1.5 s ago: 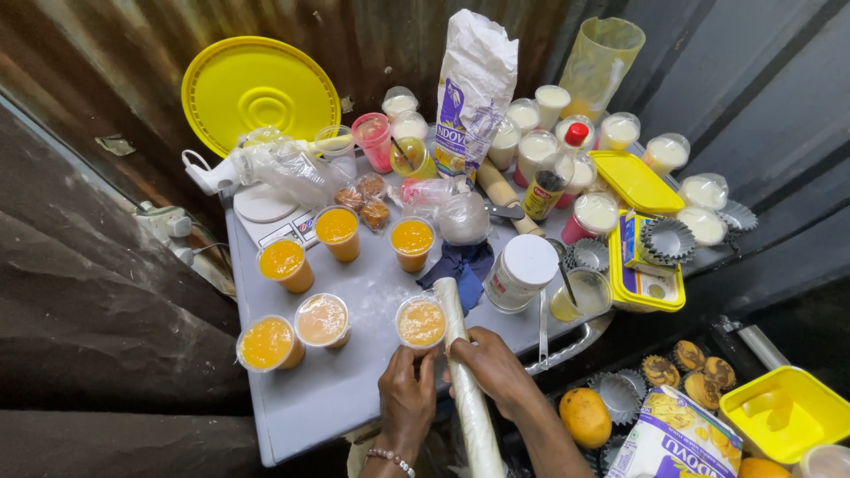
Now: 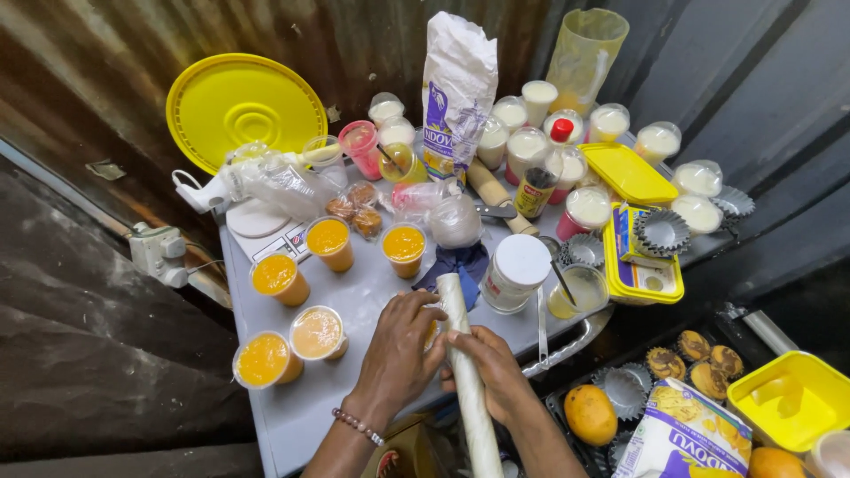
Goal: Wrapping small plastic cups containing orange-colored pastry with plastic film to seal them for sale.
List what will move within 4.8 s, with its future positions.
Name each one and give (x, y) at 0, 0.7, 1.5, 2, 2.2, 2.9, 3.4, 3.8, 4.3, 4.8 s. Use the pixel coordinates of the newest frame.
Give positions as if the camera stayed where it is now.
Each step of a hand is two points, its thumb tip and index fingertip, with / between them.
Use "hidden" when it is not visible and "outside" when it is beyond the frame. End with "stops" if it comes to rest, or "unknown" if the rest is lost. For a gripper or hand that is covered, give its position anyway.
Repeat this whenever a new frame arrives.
roll of plastic cling film: (467, 380) (481, 380) (467, 380) (471, 382) (472, 383) (468, 389) (472, 385) (469, 387) (488, 367) (467, 265)
left hand: (446, 334)/(444, 322) (462, 336)/(445, 320) (446, 324)/(443, 322) (456, 321)/(448, 309) (450, 319)/(444, 319) (450, 313)/(442, 318) (464, 346)/(449, 317) (452, 351)/(444, 319) (441, 353)/(446, 306) (445, 382)/(404, 299)
right hand: (447, 334)/(449, 340) (461, 339)/(458, 343) (462, 338)/(452, 340) (464, 320)/(456, 339) (466, 321)/(455, 336) (484, 340)/(461, 353) (482, 326)/(471, 344) (480, 327)/(469, 342) (470, 335)/(475, 327) (440, 260)/(449, 248)

